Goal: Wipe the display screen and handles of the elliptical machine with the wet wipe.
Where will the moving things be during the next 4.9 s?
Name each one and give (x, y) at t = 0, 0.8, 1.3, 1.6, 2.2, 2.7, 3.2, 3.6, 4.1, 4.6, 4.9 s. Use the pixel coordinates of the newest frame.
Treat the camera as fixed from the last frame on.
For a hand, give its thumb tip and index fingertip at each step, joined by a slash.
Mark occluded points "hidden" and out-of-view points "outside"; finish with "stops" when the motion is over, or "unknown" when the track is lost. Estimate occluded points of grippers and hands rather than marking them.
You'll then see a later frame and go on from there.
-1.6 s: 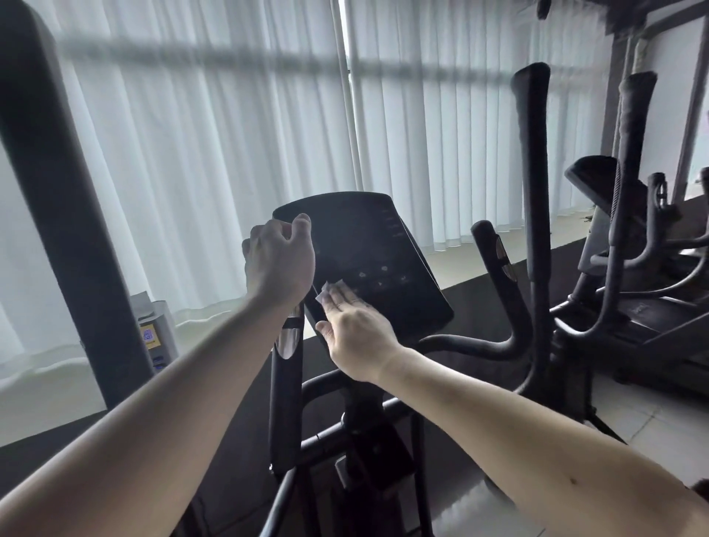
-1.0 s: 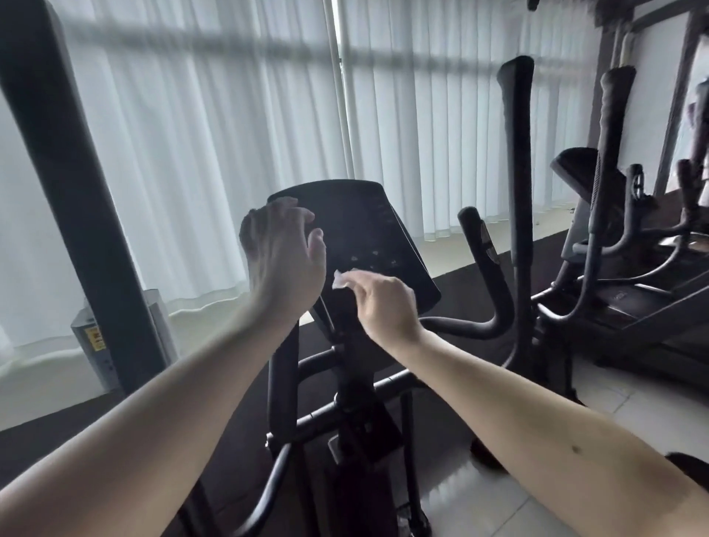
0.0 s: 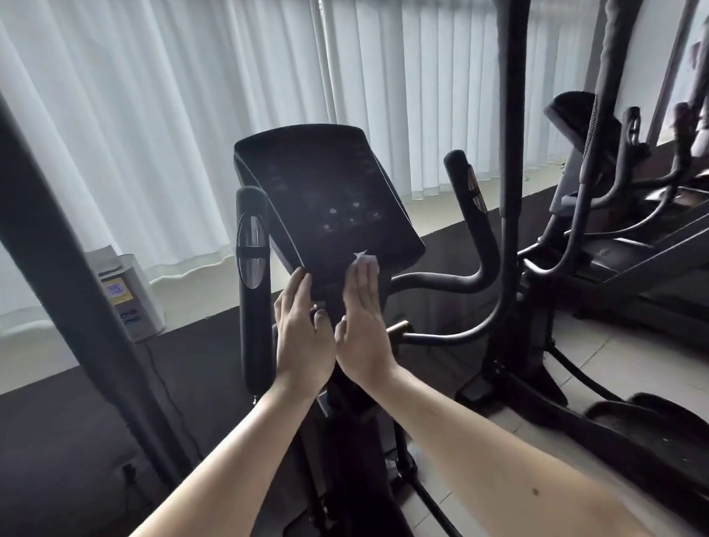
white wet wipe: (364, 260) (405, 264) (351, 291) (364, 290) (376, 293) (364, 301) (343, 322) (353, 329) (380, 319) (336, 364) (362, 418)
left hand: (317, 311)/(308, 271) (305, 305)/(309, 288) (303, 316)/(305, 294) (314, 327)/(312, 305) (318, 320)/(318, 302) (319, 318)/(321, 303) (325, 328)/(326, 312) (324, 336)/(325, 322) (318, 347)/(322, 334) (313, 371)/(314, 356) (354, 416)/(345, 402)
right hand: (356, 322)/(363, 263) (369, 285)/(394, 257) (358, 303)/(346, 290) (361, 293)/(372, 288) (377, 287)/(381, 289) (365, 298)/(375, 296) (339, 331)/(349, 324) (349, 336)/(355, 328) (372, 322)/(377, 321) (341, 372)/(347, 367) (369, 417)/(368, 407)

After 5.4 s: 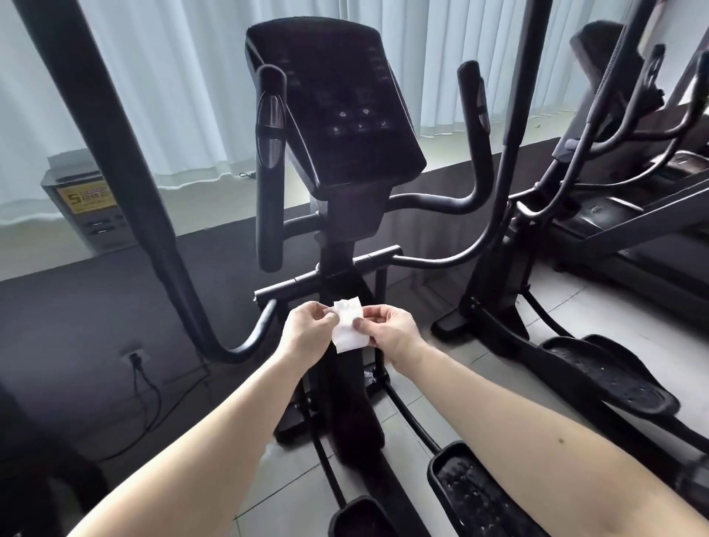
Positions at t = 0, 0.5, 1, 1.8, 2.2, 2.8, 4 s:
white wet wipe: (349, 324) (333, 295) (349, 261) (349, 255) (344, 264) (336, 262) (360, 264)
left hand: (333, 313)/(335, 318) (332, 289)/(336, 290) (317, 274)/(321, 264) (313, 287)/(318, 271) (321, 292)/(326, 291) (315, 293)/(327, 283) (320, 299)/(322, 283)
right hand: (352, 321)/(357, 316) (337, 288)/(339, 291) (352, 254)/(350, 257) (361, 262)/(354, 256) (354, 263)/(348, 261) (354, 263)/(345, 259) (367, 263)/(366, 262)

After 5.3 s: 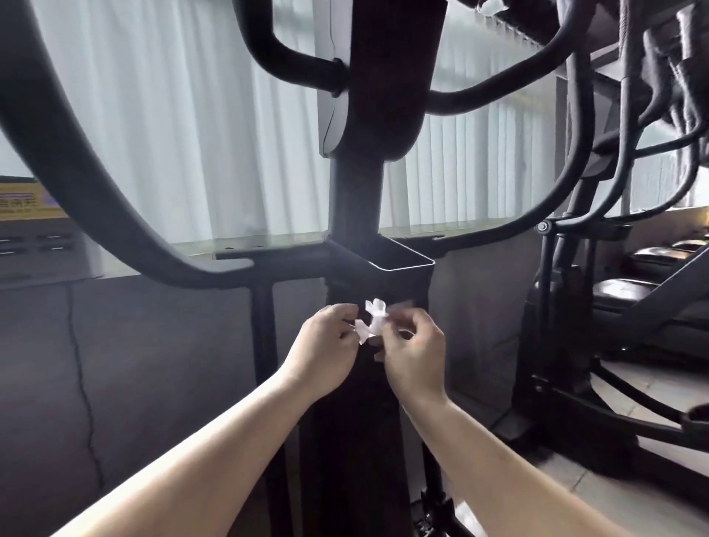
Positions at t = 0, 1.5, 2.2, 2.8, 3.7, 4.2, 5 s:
white wet wipe: (371, 320) (324, 304) (370, 311) (331, 362) (345, 365) (358, 357) (379, 407)
left hand: (346, 332)/(365, 319) (304, 379)/(330, 346) (310, 380)/(327, 344) (314, 378)/(331, 344) (309, 380)/(330, 344) (311, 380)/(327, 338) (308, 387)/(325, 340)
right hand: (381, 310)/(384, 319) (328, 296)/(335, 301) (369, 309)/(368, 310) (337, 368)/(328, 361) (325, 395)/(347, 356) (352, 372)/(367, 349) (356, 416)/(382, 393)

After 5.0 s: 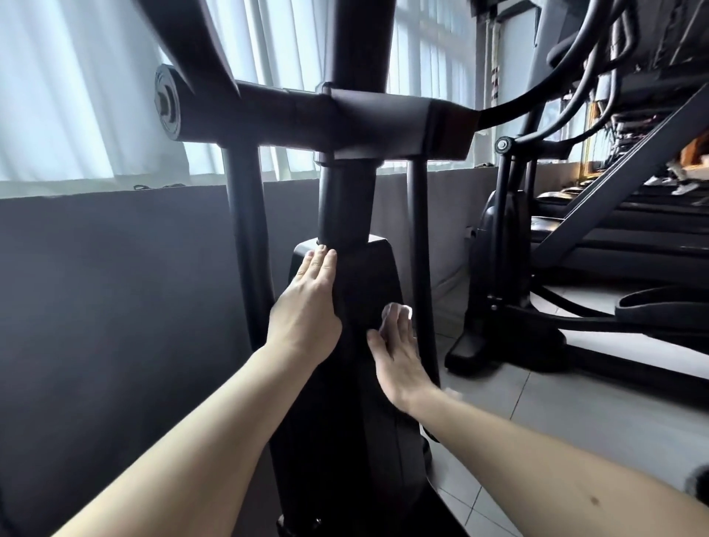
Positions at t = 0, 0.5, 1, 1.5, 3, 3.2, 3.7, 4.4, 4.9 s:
white wet wipe: (395, 317) (378, 301) (363, 288) (363, 290) (419, 389) (416, 365) (424, 447) (403, 407) (391, 457)
left hand: (315, 298)/(331, 238) (311, 308)/(329, 242) (310, 303)/(327, 242) (308, 322)/(315, 248) (356, 365)/(361, 315) (357, 366)/(359, 313) (354, 367)/(359, 315) (314, 391)/(351, 334) (303, 410)/(339, 346)
right hand: (371, 330)/(394, 303) (345, 326)/(375, 289) (332, 329)/(353, 281) (318, 336)/(349, 280) (390, 393)/(417, 384) (387, 363)/(413, 354) (394, 433)/(420, 437) (363, 403)/(399, 396) (346, 471)/(388, 451)

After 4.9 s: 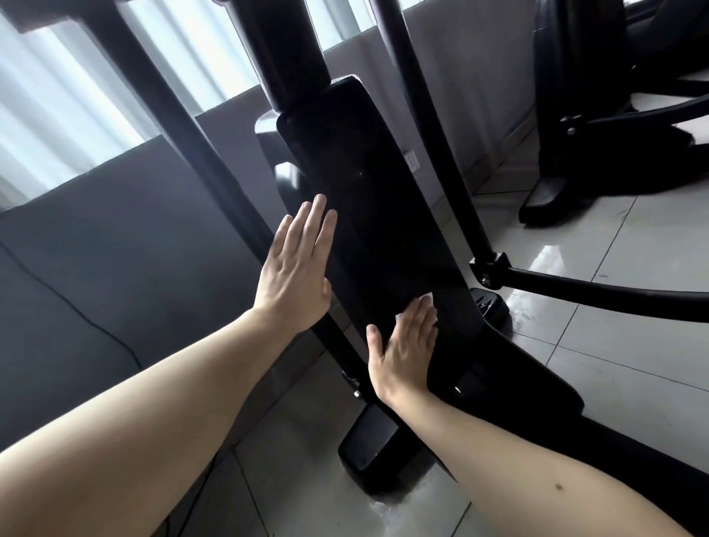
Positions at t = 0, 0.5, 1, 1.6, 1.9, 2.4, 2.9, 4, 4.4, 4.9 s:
white wet wipe: (422, 304) (427, 301) (405, 265) (434, 270) (481, 330) (477, 322) (463, 349) (438, 348) (434, 360) (428, 381)
left hand: (314, 279)/(325, 211) (318, 301)/(326, 238) (347, 315)/(356, 254) (385, 331)/(395, 281) (393, 330)/(404, 280) (418, 348)/(425, 306) (415, 393)/(429, 367) (420, 391)/(422, 390) (404, 398)/(409, 385) (401, 393)/(407, 387)
right hand: (375, 323)/(422, 302) (382, 319)/(427, 299) (377, 289)/(407, 256) (422, 315)/(441, 261) (459, 361)/(487, 327) (461, 356)/(483, 314) (456, 367)/(465, 342) (437, 345)/(441, 341) (437, 360)/(438, 359) (430, 373)/(437, 373)

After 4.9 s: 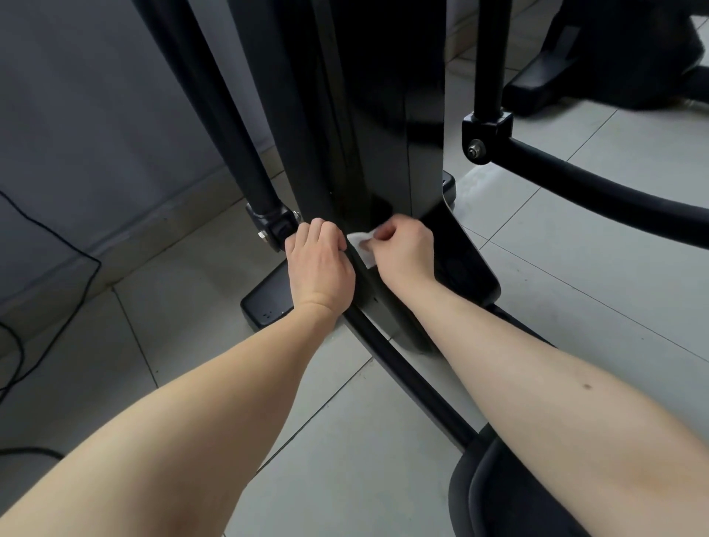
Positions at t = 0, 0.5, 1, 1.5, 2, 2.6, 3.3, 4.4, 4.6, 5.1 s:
white wet wipe: (362, 246) (371, 265) (396, 260) (428, 271) (475, 264) (476, 249) (489, 301) (481, 286) (453, 211) (485, 271)
left hand: (327, 253)/(337, 248) (328, 256)/(339, 252) (334, 252)/(346, 252) (383, 279)/(388, 266) (386, 282)/(391, 257) (387, 285)/(390, 264) (384, 285)/(390, 263) (372, 283)/(389, 254) (375, 282)/(391, 257) (374, 284)/(389, 263)
right hand: (367, 238)/(376, 239) (374, 265)/(384, 261) (393, 258)/(405, 253) (430, 269)/(436, 271) (435, 286)/(480, 258) (442, 268)/(481, 245) (445, 300)/(486, 295) (430, 290)/(473, 280) (428, 256)/(450, 212) (484, 293)/(488, 280)

